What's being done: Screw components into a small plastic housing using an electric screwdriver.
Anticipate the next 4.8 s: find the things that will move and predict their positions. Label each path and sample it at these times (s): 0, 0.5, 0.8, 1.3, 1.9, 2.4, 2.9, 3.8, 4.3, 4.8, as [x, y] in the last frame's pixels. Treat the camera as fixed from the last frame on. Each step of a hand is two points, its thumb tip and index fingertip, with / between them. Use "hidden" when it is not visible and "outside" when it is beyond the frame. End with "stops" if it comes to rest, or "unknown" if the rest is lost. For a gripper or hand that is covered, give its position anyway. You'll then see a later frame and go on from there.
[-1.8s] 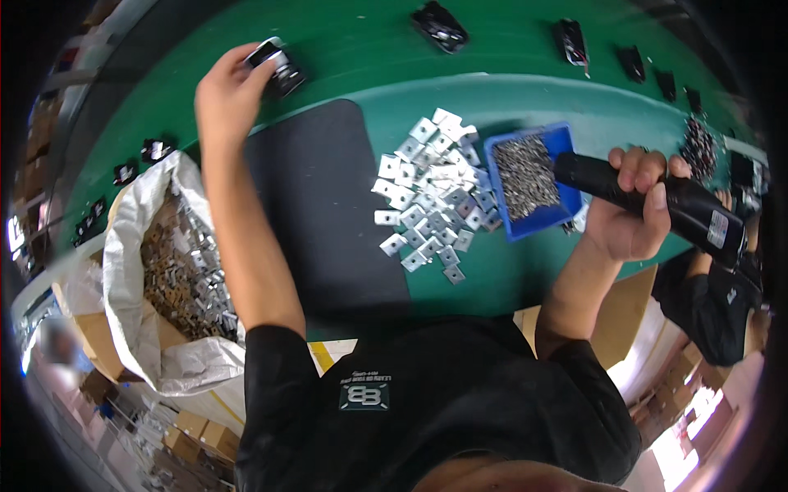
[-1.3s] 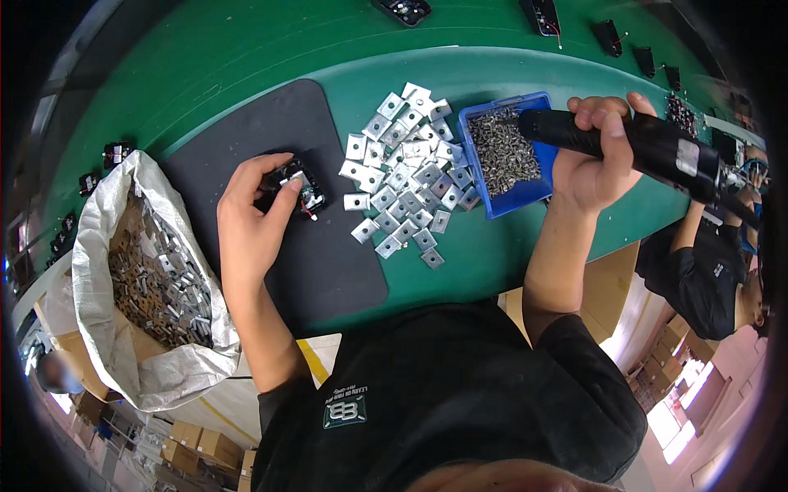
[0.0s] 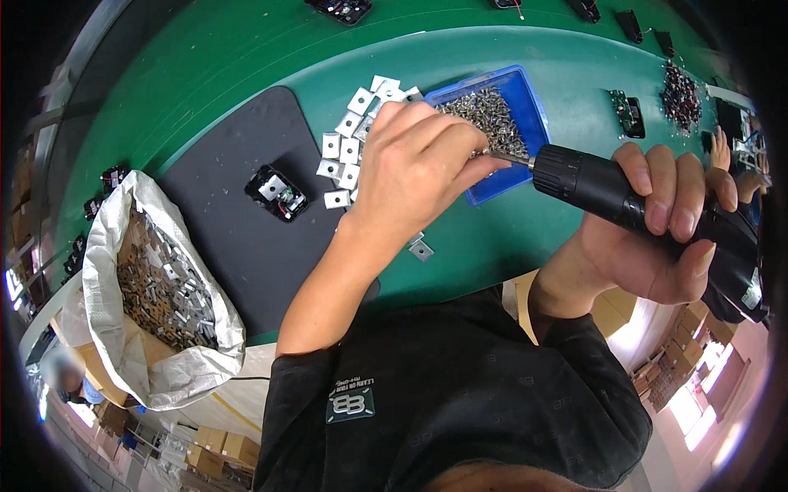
black electric screwdriver: [646, 209] [629, 209] [611, 212] [452, 186] [275, 188] [248, 228] [263, 229] [625, 111] [621, 104] [632, 124]
black plastic housing: [277, 194] [277, 194] [277, 194] [277, 194] [292, 192] [287, 194] [290, 191] [179, 106] stops
square metal plate with hole: [272, 188] [272, 188] [272, 188] [272, 188] [286, 185] [280, 186] [283, 185] [174, 105] stops
square metal plate with hole: hidden hidden hidden hidden hidden hidden hidden [336, 196] [320, 184] [244, 38]
left hand: [488, 168]/[476, 148] [474, 176]/[457, 161] [455, 187]/[438, 164] [314, 225]/[232, 172] [315, 217]/[272, 164] [314, 212]/[272, 162] [315, 212]/[276, 164] [304, 166]/[293, 131] [327, 192]/[317, 172] [242, 52]/[233, 51]
right hand: [699, 276]/[726, 207] [685, 273]/[721, 190] [664, 273]/[701, 188] [514, 228]/[537, 75] [261, 201]/[261, 82] [241, 242]/[248, 187] [252, 234]/[218, 171] [618, 92]/[638, 50] [627, 96]/[640, 43] [658, 132]/[669, 75]

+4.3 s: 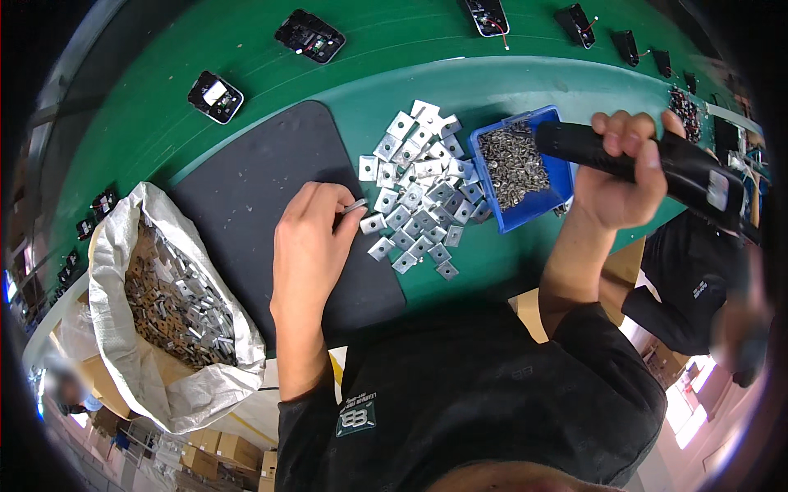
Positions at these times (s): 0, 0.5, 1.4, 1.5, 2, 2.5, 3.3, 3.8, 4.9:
black electric screwdriver: [643, 160] [648, 175] [650, 173] [651, 174] [634, 196] [596, 250] [574, 269] [498, 260] [377, 235]
black plastic housing: [310, 36] [310, 36] [310, 36] [276, 42] [314, 200] [314, 203] [314, 203] [331, 187] [334, 187]
square metal plate with hole: [353, 207] [278, 45] [282, 52] [287, 72] [317, 188] [312, 200] [312, 200] [333, 177] [333, 178]
left hand: [356, 213]/[348, 194] [272, 60]/[261, 57] [281, 49]/[267, 37] [276, 52]/[259, 38] [308, 192]/[302, 165] [422, 258]/[395, 224] [408, 257]/[383, 230] [327, 185]/[316, 163] [355, 208]/[323, 156]
right hand: [649, 156]/[667, 106] [668, 185]/[686, 134] [670, 188]/[687, 141] [672, 190]/[688, 142] [694, 241]/[711, 175] [677, 320]/[706, 237] [650, 352]/[689, 274] [566, 341]/[603, 252] [395, 270]/[406, 198]

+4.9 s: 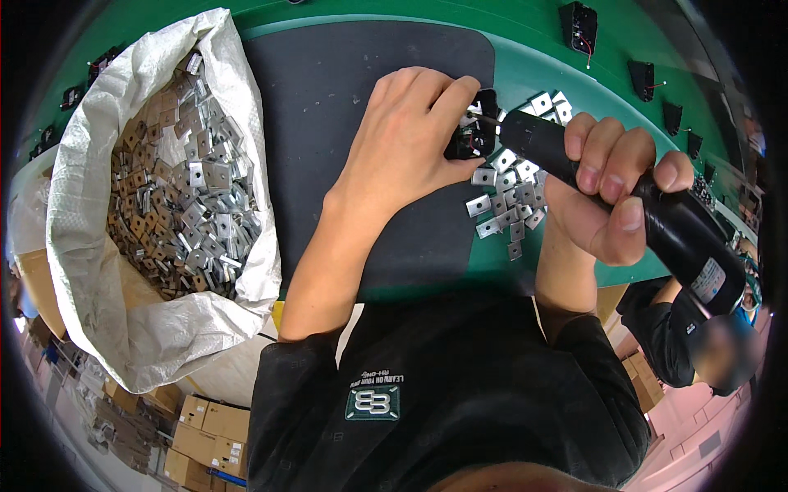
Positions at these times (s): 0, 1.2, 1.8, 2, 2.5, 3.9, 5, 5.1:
black electric screwdriver: [622, 187] [686, 235] [689, 228] [690, 238] [693, 252] [694, 242] [693, 273] [693, 273]
black plastic housing: [472, 123] outside outside stops
black plastic housing: [579, 27] [579, 27] [579, 27] [579, 27] [579, 27] [507, 44] [519, 94] [519, 94]
square metal plate with hole: [472, 114] outside outside stops
square metal plate with hole: hidden [474, 120] [477, 125] [481, 126] hidden [521, 38] [518, 87] [518, 87]
left hand: [464, 154]/[478, 89] [422, 19]/outside [484, 135]/[479, 116] [481, 137]/[480, 119] [483, 132]/[485, 119] [512, 34]/[503, 11] [603, 195]/[617, 178] [600, 195]/[615, 177]
right hand: [628, 221]/[676, 176] [696, 232]/[715, 208] [697, 231]/[718, 204] [700, 244]/[725, 216] [696, 265]/[730, 240] [697, 268]/[724, 243] [704, 318]/[726, 297] [704, 317]/[726, 297]

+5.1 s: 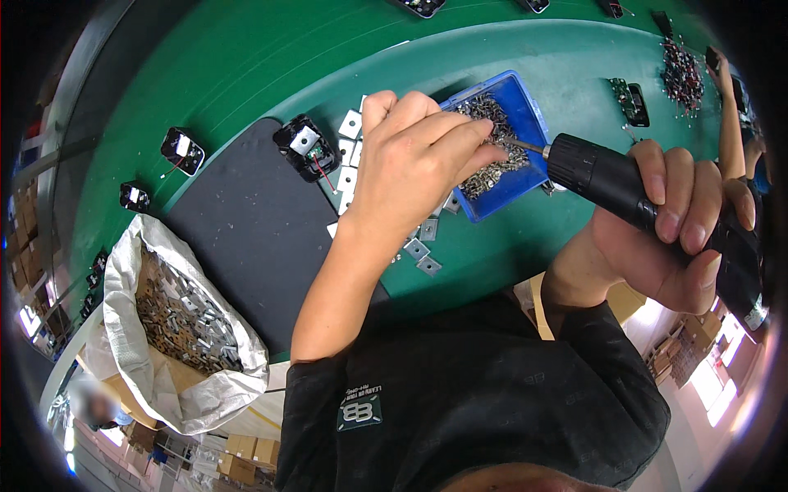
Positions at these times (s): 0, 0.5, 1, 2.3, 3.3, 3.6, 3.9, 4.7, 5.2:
black electric screwdriver: [656, 207] [652, 212] [646, 224] [355, 127] [388, 110] [384, 109] [381, 109] [360, 124] [397, 138]
left hand: [490, 160]/[488, 129] [489, 167]/[487, 135] [485, 202]/[476, 157] [346, 159]/[306, 103] [353, 160]/[312, 98] [352, 160]/[310, 98] [351, 161]/[310, 98] [352, 159]/[311, 97] [349, 167]/[306, 104]
right hand: [703, 281]/[741, 222] [699, 286]/[742, 221] [708, 319]/[753, 247] [336, 139]/[354, 9] [384, 114]/outside unknown

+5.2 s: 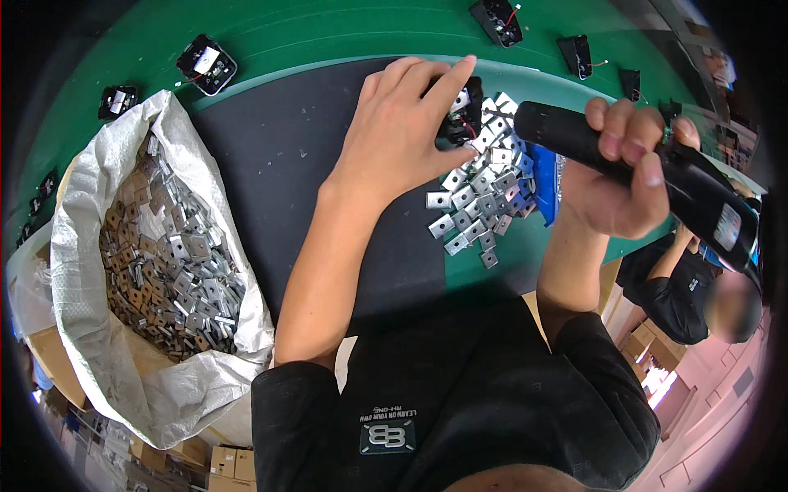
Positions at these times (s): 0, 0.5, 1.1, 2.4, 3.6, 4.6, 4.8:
black electric screwdriver: [640, 162] [654, 203] [663, 219] [622, 141] [620, 150] [659, 179] [665, 188]
black plastic housing: [461, 112] [466, 96] [466, 96] [470, 111] [469, 112] outside outside
square metal plate with hole: [459, 101] [464, 100] [464, 100] [469, 100] [469, 102] [321, 9] [321, 9]
left hand: [464, 145]/[476, 72] [484, 146]/[492, 128] [493, 153]/[494, 130] [464, 143]/[476, 73] [465, 139]/[476, 71] [412, 108]/[402, 75] [456, 164]/[443, 143]
right hand: [652, 176]/[691, 119] [690, 264]/[731, 209] [711, 296]/[740, 252] [624, 142]/[661, 96] [579, 123]/[626, 109] [650, 160]/[668, 135] [672, 185]/[687, 150]

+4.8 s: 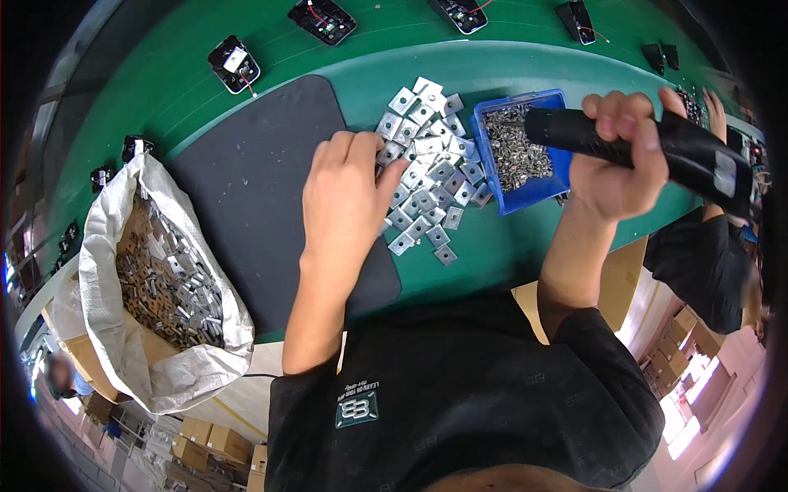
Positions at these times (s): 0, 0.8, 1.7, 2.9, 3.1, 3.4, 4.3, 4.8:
black electric screwdriver: [640, 144] [653, 168] [650, 157] [660, 190] [655, 212] [651, 220] [557, 136] [503, 106]
black plastic housing: [323, 20] [323, 20] [323, 20] [323, 20] [323, 20] [323, 20] [356, 118] [362, 119]
square metal plate with hole: hidden [302, 42] [275, 31] [362, 104] [362, 104] [362, 104] [361, 108] [370, 110]
left hand: [392, 164]/[371, 146] [298, 56]/[286, 55] [274, 38]/[264, 39] [374, 123]/[376, 83] [486, 179]/[489, 131] [489, 180]/[494, 159] [377, 151]/[357, 68] [391, 146]/[367, 79]
right hand: [648, 137]/[663, 85] [677, 181]/[696, 122] [674, 183]/[692, 133] [710, 250]/[734, 201] [712, 280]/[738, 214] [704, 301]/[734, 233] [600, 148]/[635, 61] [509, 95]/[545, 4]

